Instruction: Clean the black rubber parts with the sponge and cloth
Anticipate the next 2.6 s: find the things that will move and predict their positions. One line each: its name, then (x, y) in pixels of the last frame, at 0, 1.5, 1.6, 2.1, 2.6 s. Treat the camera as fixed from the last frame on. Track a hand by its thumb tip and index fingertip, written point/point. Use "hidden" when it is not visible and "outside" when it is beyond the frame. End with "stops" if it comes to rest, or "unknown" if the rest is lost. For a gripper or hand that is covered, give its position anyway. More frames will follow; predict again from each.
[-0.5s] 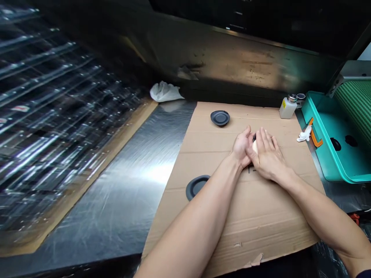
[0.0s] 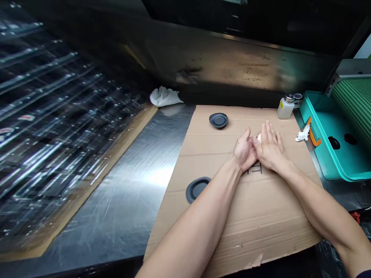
cream half-round sponge: (259, 139) (260, 149) (263, 147) (266, 130) (277, 127)
left hand: (252, 125)/(271, 125) (254, 129)/(263, 129) stops
right hand: (256, 133)/(264, 120) (259, 144)/(256, 143) (262, 142)/(258, 138) (265, 135)/(265, 127) (279, 126)/(279, 120)

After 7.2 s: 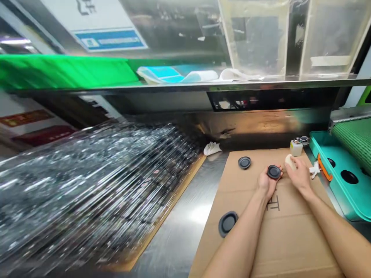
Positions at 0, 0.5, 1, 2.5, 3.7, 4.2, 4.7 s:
cream half-round sponge: (289, 161) hidden hidden (275, 168) (289, 165) (292, 164) (279, 168)
black oval rubber part: (274, 172) hidden hidden (273, 175) (291, 179) (287, 174) (279, 175)

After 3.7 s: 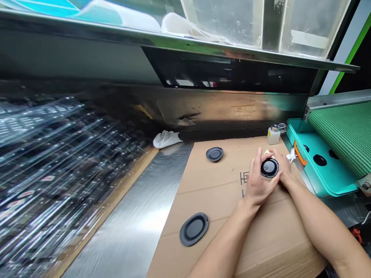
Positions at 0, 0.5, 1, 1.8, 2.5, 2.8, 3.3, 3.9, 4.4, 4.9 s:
cream half-round sponge: (267, 153) (270, 153) (257, 157) (265, 156) (265, 156) (264, 158) (257, 166) (249, 169) stops
black oval rubber part: (270, 168) (264, 163) (255, 165) (188, 228) (196, 231) (196, 230) (198, 222) (231, 180) (242, 178) (239, 180)
left hand: (281, 172)/(261, 147) (271, 165)/(264, 149) (249, 156)/(260, 155) (206, 216)/(203, 208) (209, 234)/(206, 208) (209, 231)/(205, 208) (209, 225)/(208, 206) (242, 181)/(233, 168) (248, 176)/(239, 163) (251, 177)/(232, 162)
right hand: (268, 154)/(270, 153) (269, 152)/(271, 149) (257, 158)/(258, 154) (267, 155)/(268, 152) (267, 155)/(268, 152) (265, 158)/(265, 154) (259, 162)/(259, 160) (247, 166)/(243, 172) (245, 172)/(250, 179) (245, 175)/(250, 177)

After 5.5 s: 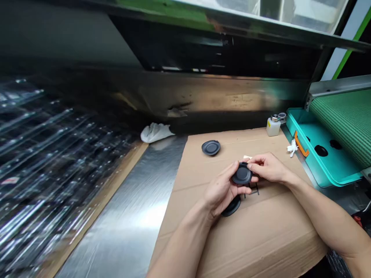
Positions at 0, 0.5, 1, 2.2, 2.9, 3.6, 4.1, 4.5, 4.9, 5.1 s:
small white cloth: (293, 148) (287, 131) (280, 113) (246, 159) (248, 160) (252, 161) (250, 161) (270, 147) (276, 146) (274, 147)
black oval rubber part: (242, 175) (242, 183) (249, 170) (250, 167) (250, 167) (250, 170) (248, 169) (240, 162) (241, 165) (212, 206)
left hand: (240, 160)/(249, 159) (254, 169)/(253, 178) (241, 156)/(255, 167) (237, 157)/(247, 159) (239, 158)/(249, 162) (242, 158)/(250, 165) (242, 159)/(251, 165) (224, 158)/(242, 160) (226, 156)/(239, 161) (213, 190)/(214, 200)
right hand: (245, 165)/(245, 171) (288, 145)/(291, 142) (283, 117)/(282, 116) (246, 159)/(247, 161) (246, 160)/(246, 162) (247, 161)/(249, 165) (248, 161)/(247, 164) (266, 145)/(266, 147) (272, 144)/(273, 145) (272, 145)/(273, 146)

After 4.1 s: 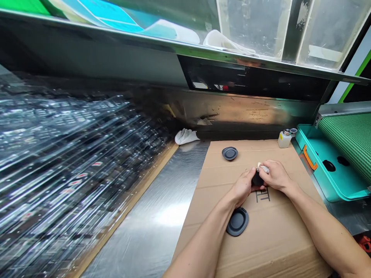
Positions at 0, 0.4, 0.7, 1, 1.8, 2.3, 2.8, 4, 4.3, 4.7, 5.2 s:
cream half-round sponge: (259, 165) (259, 165) (259, 165) (259, 165) (259, 165) (259, 165) (259, 165) (256, 156) (254, 152) (253, 152) (253, 165)
small white cloth: (264, 169) (280, 158) (285, 158) (285, 159) (290, 159) hidden hidden (287, 157) stops
black oval rubber part: (257, 178) (249, 171) (250, 174) (223, 211) (195, 209) stops
black oval rubber part: outside outside outside outside outside outside (317, 139) (258, 154) (247, 156) (250, 157) (249, 163)
left hand: (257, 166)/(264, 172) (240, 165)/(256, 167) (244, 163)/(254, 168) (235, 190)/(233, 200) unknown
right hand: (261, 169)/(260, 172) (277, 156)/(277, 159) (282, 156)/(282, 157) stops

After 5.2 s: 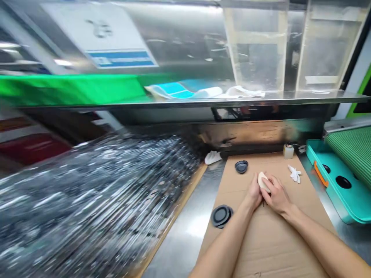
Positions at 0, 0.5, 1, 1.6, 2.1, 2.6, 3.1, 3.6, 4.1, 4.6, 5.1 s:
cream half-round sponge: (263, 181) (262, 178) (267, 179) (268, 190) (265, 179) (276, 181) (272, 182) stops
small white cloth: (295, 174) (295, 174) (295, 174) (295, 174) (295, 174) (295, 174) (282, 172) (265, 187) (269, 188) (271, 190) (273, 190)
black oval rubber part: (260, 179) (260, 184) (261, 184) (263, 185) (263, 185) (259, 184) (260, 185) (266, 192) (267, 193) (268, 195) (269, 198)
left hand: (256, 170)/(265, 172) (258, 172)/(268, 173) (257, 172)/(267, 170) (260, 173)/(270, 175) (259, 175)/(269, 175) (253, 175)/(262, 171) (254, 179)/(266, 180) (260, 178)/(272, 183) (262, 178)/(274, 185) (264, 178)/(275, 189) (268, 180)/(274, 192)
right hand: (263, 187)/(261, 177) (263, 185)/(262, 177) (267, 184)/(267, 173) (268, 186)/(264, 184) (266, 182)/(266, 174) (284, 171)/(283, 170) (288, 172)/(286, 170) (268, 184)/(268, 185) (270, 186)/(270, 187) (270, 188)/(271, 190) (273, 188)/(274, 191)

